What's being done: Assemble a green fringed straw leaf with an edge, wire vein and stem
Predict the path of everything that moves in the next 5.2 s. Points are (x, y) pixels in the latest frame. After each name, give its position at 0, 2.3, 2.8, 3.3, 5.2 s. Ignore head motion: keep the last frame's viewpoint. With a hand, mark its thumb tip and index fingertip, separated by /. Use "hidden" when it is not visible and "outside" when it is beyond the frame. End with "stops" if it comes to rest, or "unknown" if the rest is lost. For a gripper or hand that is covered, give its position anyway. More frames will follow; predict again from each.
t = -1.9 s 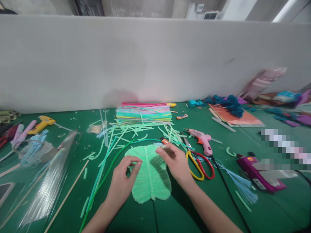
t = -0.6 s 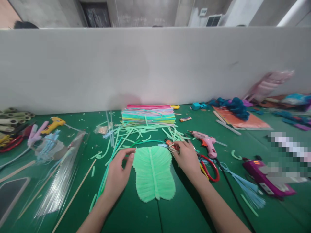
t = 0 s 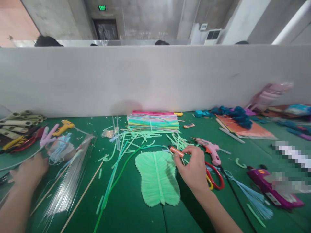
pink mini hair straightener: (48, 135) (166, 158) (158, 161) (155, 150) (144, 159)
right hand: (178, 154)/(184, 152) (156, 173)/(148, 175) (134, 182)/(133, 179) (108, 194)/(115, 177) (98, 189)/(102, 181)

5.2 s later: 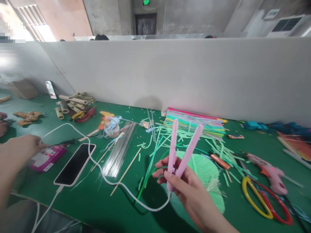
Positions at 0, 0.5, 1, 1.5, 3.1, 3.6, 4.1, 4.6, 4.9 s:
pink mini hair straightener: (179, 157) (209, 160) (216, 157) (205, 154) (162, 136) (163, 137) (160, 135) (152, 136) (154, 138)
right hand: (166, 169)/(162, 164) (193, 180)/(182, 169) (210, 175)/(197, 167) (194, 174)/(191, 167) unknown

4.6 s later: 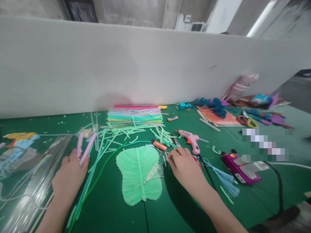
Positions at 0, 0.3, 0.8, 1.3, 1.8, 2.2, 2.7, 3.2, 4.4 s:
green fringed leaf with wire stem: (140, 174) (140, 174) (140, 174) (140, 174) (140, 174) (140, 174) (140, 174) (140, 174) (135, 170)
pink mini hair straightener: (84, 148) (86, 150) (88, 147) (88, 147) (89, 148) (86, 140) stops
orange lighter: (160, 146) (158, 144) (180, 118) (182, 124) stops
bunch of pale flower stamens: (154, 172) (154, 172) (154, 172) (154, 172) (154, 172) (154, 172) (153, 172) (112, 177) hidden
left hand: (89, 154)/(77, 151) (89, 154)/(80, 151) (89, 153)/(80, 148) (89, 153)/(80, 146) (88, 153)/(83, 148) (129, 167)/(129, 163) (145, 181)/(142, 182) (116, 165)/(111, 174) (127, 137)/(129, 139)
right hand: (170, 156)/(168, 158) (162, 147)/(163, 147) (184, 119)/(185, 120) (196, 144)/(199, 148) (196, 149)/(196, 149) (195, 148)/(196, 149) (174, 161)/(173, 155) (164, 166)/(162, 162) (133, 143)/(133, 139)

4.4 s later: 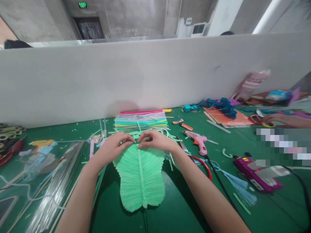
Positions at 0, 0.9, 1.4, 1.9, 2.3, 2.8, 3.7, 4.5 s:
green fringed leaf with wire stem: (141, 175) (147, 166) (154, 131) (154, 130) (152, 134) (152, 136) (160, 160) (144, 154)
long dark green pipe cleaner: hidden hidden hidden hidden hidden hidden (83, 178) (107, 192)
left hand: (133, 142)/(134, 144) (116, 134)/(118, 133) (132, 156)/(131, 157) (137, 150)/(137, 150) (137, 151)/(136, 152) (137, 153)/(137, 153) (100, 126)/(105, 124) (137, 138)/(141, 135)
right hand: (138, 148)/(139, 144) (146, 138)/(143, 138) (167, 111)/(164, 110) (168, 111)/(165, 110) (164, 114)/(161, 114) (164, 116)/(161, 116) (157, 130)/(153, 129) (149, 128)/(157, 135)

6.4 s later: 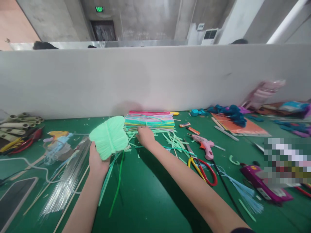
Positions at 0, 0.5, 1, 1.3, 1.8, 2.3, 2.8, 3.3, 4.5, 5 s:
green fringed leaf with wire stem: (110, 137) (108, 135) (117, 134) (123, 133) (127, 129) (122, 127) (109, 128) (107, 131) stops
short mint green pipe cleaner: hidden (143, 133) (155, 153) (139, 169) (138, 169) (135, 173) (146, 174) stops
long mint green pipe cleaner: hidden hidden hidden hidden hidden hidden hidden hidden (120, 131) (139, 109)
right hand: (137, 135)/(138, 132) (157, 130)/(159, 136) (162, 149)/(161, 158) (144, 164)/(146, 172) (143, 163)/(144, 171) (139, 170)/(136, 171) (150, 157)/(150, 151) (137, 138)/(135, 138) (120, 136)/(121, 135) (149, 102)/(146, 100)

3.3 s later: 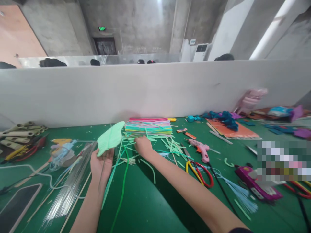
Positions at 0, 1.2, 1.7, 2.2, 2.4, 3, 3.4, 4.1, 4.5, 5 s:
green fringed leaf with wire stem: (110, 138) (108, 137) (109, 137) (124, 134) (135, 140) (140, 143) (137, 140) (130, 140) (135, 147) (144, 167)
long mint green pipe cleaner: hidden (121, 139) (138, 118) (174, 156) (171, 153) (190, 181) (187, 179) (183, 171) (187, 171) (207, 155)
left hand: (100, 149)/(102, 145) (98, 150)/(101, 144) (100, 149)/(102, 144) (113, 144)/(117, 139) (128, 150)/(129, 143) (142, 159)/(134, 147) (142, 158)/(120, 141) (138, 157)/(132, 145) (140, 157)/(137, 148) (142, 153)/(140, 143)
right hand: (138, 144)/(136, 144) (121, 143)/(123, 142) (148, 111)/(146, 109) (137, 155)/(137, 157) (143, 160)/(142, 164) (150, 163)/(149, 166) (149, 163)/(144, 161) (148, 160)/(141, 157) (146, 153)/(142, 150) (145, 143)/(148, 144)

